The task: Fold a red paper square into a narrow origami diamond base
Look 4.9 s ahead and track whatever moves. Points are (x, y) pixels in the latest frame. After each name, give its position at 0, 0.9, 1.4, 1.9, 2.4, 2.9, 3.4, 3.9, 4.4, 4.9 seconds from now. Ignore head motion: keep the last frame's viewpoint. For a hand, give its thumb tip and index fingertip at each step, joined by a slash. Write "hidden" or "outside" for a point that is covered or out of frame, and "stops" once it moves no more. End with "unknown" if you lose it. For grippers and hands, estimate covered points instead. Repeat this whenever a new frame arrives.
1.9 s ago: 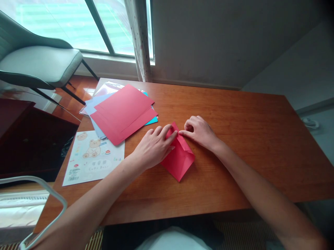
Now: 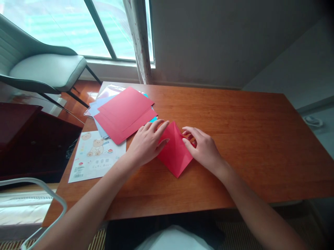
creased red origami paper: (176, 149) (181, 144) (181, 147) (182, 149) stops
left hand: (168, 139)/(169, 122) (172, 137)/(175, 125) (168, 147)/(180, 132) (175, 151)/(181, 134) (174, 151)/(181, 134) (175, 152)/(182, 137) (174, 153)/(183, 137) (172, 152)/(181, 137) stops
right hand: (184, 140)/(182, 131) (194, 134)/(187, 125) (187, 137)/(180, 129) (184, 132)/(177, 124) (186, 134)/(180, 129) (185, 135)/(181, 128) (187, 136)/(180, 128) (188, 139)/(182, 130) stops

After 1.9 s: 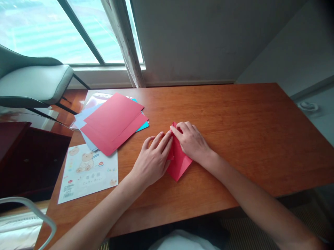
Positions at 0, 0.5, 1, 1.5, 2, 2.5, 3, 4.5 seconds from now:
right hand: (177, 135)/(170, 127) (180, 136)/(174, 132) (179, 138)/(174, 130) (181, 138)/(173, 131) (182, 142)/(175, 133) (182, 143)/(173, 135) (181, 143)/(173, 135) (179, 134)/(173, 125)

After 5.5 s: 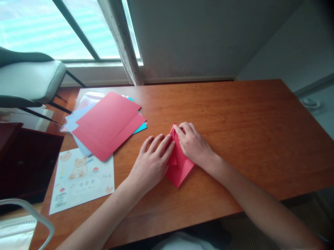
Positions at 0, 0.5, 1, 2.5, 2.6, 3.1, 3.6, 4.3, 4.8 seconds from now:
right hand: (180, 136)/(173, 125) (179, 135)/(173, 125) (180, 132)/(173, 126) (173, 123)/(175, 123) (174, 123)/(174, 123) (174, 124)/(175, 123) (170, 130)/(173, 124) (174, 119)/(175, 121) (171, 129)/(174, 122)

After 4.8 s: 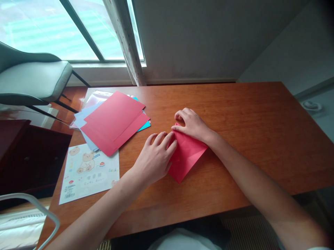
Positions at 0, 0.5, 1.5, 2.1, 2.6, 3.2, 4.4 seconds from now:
creased red origami paper: (183, 152) (182, 151) (182, 151) (179, 153) (169, 161) (177, 163) (173, 165)
left hand: (171, 157)/(177, 144) (170, 157)/(177, 144) (169, 156)/(174, 149) (163, 146)/(168, 143) (154, 139)/(153, 124) (167, 150)/(167, 138) (168, 149)/(167, 134)
right hand: (173, 128)/(176, 121) (173, 127)/(176, 121) (176, 121)/(177, 118) (180, 128)/(175, 124) (186, 144)/(186, 145) (191, 149)/(191, 150) (186, 167)/(174, 162)

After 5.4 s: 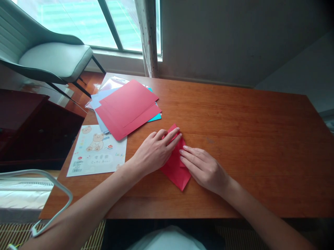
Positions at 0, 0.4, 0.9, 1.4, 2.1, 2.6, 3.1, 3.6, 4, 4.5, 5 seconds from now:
left hand: (171, 148)/(182, 136) (171, 149)/(180, 137) (170, 148)/(178, 137) (170, 148)/(177, 137) (171, 148)/(178, 137) (171, 147)/(179, 137) (179, 145)/(178, 139) (179, 145)/(178, 136) (179, 145)/(175, 136) (179, 146)/(176, 136) (178, 144)/(175, 139)
right hand: (188, 165)/(179, 161) (188, 165)/(179, 162) (189, 165)/(180, 161) (189, 165)/(180, 160) (186, 171)/(180, 160) (181, 140)/(185, 141) (181, 140)/(186, 142) (181, 136)/(186, 137) (174, 123)/(181, 127) (177, 128)/(181, 129) (173, 120)/(180, 123)

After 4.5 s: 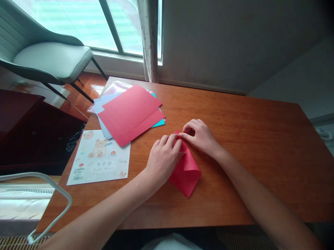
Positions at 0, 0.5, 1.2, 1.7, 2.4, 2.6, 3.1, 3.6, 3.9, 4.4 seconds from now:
creased red origami paper: (185, 165) (184, 165) (184, 165) (184, 163) (181, 159) (179, 158) (179, 158) (177, 158) (176, 160) (179, 161)
left hand: (183, 152)/(180, 142) (182, 150)/(178, 145) (183, 151)/(178, 145) (172, 150)/(173, 138) (161, 150)/(162, 143) (163, 149)/(163, 139) (173, 149)/(169, 135) (159, 146)/(162, 141) (168, 152)/(166, 141) (167, 163)/(178, 145)
right hand: (180, 133)/(184, 134) (176, 125)/(183, 129) (187, 143)/(193, 142) (180, 120)/(181, 121) (197, 142)/(190, 135) (188, 149)/(179, 142) (183, 151)/(175, 139) (181, 155)/(172, 143) (179, 157)/(170, 145) (179, 154)/(175, 141)

